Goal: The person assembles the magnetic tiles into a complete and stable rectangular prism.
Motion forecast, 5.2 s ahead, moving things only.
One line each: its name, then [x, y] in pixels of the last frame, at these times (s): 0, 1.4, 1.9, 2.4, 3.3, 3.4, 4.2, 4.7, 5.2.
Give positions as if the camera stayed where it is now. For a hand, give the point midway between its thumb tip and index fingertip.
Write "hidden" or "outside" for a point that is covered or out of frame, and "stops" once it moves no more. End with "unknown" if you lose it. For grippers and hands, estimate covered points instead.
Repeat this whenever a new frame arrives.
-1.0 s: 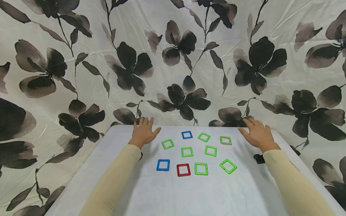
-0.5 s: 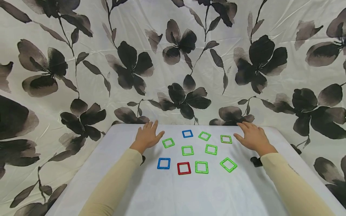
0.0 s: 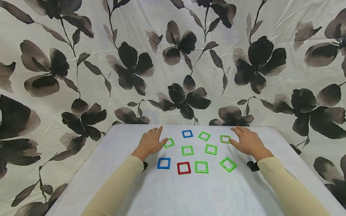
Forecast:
left hand: [160, 132] [167, 150] [171, 156] [176, 161] [182, 166] [183, 167] [184, 167] [186, 166] [187, 165]
right hand: [225, 134] [211, 150] [207, 155] [202, 158] [196, 164] [195, 164] stops

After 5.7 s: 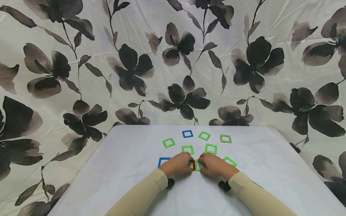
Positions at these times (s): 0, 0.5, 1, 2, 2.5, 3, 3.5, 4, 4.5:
blue square magnetic tile: [164, 163] [164, 163] [165, 163] [165, 163] [165, 163] [167, 162] [169, 161] [172, 160] [176, 160]
left hand: [187, 165] [187, 165] [178, 164] [165, 162] [165, 163] [166, 162] [168, 161] [171, 159] [173, 158]

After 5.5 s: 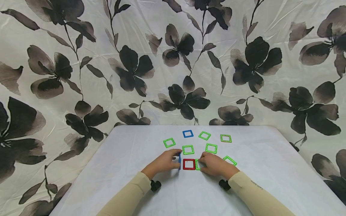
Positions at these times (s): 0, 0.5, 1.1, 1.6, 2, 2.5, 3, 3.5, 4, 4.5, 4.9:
right hand: [194, 165] [194, 165] [193, 165] [194, 166] [194, 166] [198, 164] [206, 161] [214, 161] [218, 163] stops

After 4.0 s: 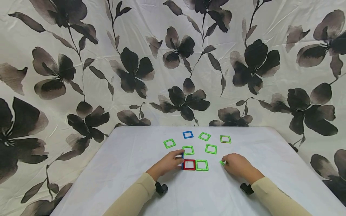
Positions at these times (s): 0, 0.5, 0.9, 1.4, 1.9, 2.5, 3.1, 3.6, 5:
green square magnetic tile: [228, 164] [228, 164] [227, 163] [227, 162] [227, 160] [221, 161] [209, 160] [203, 163] [191, 166]
right hand: [218, 164] [217, 164] [218, 164] [219, 164] [221, 161] [215, 158] [204, 157] [196, 159] [186, 162]

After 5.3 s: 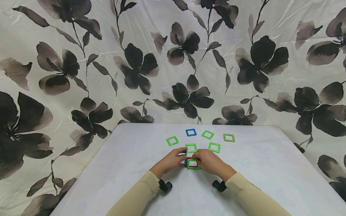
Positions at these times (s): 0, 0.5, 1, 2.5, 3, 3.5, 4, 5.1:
right hand: [188, 160] [188, 159] [188, 160] [195, 153] [201, 152] [205, 151] [207, 151] [208, 151]

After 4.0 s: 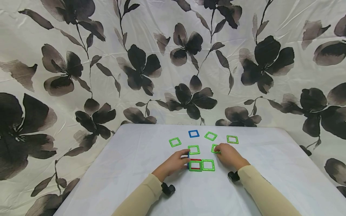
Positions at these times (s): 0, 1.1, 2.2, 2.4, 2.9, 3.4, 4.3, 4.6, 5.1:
green square magnetic tile: [217, 149] [217, 150] [221, 150] [222, 151] [222, 154] [219, 157] [215, 163] [214, 165] [213, 167]
right hand: [210, 152] [211, 153] [214, 151] [216, 152] [215, 152] [213, 153] [208, 159] [208, 160] [207, 162]

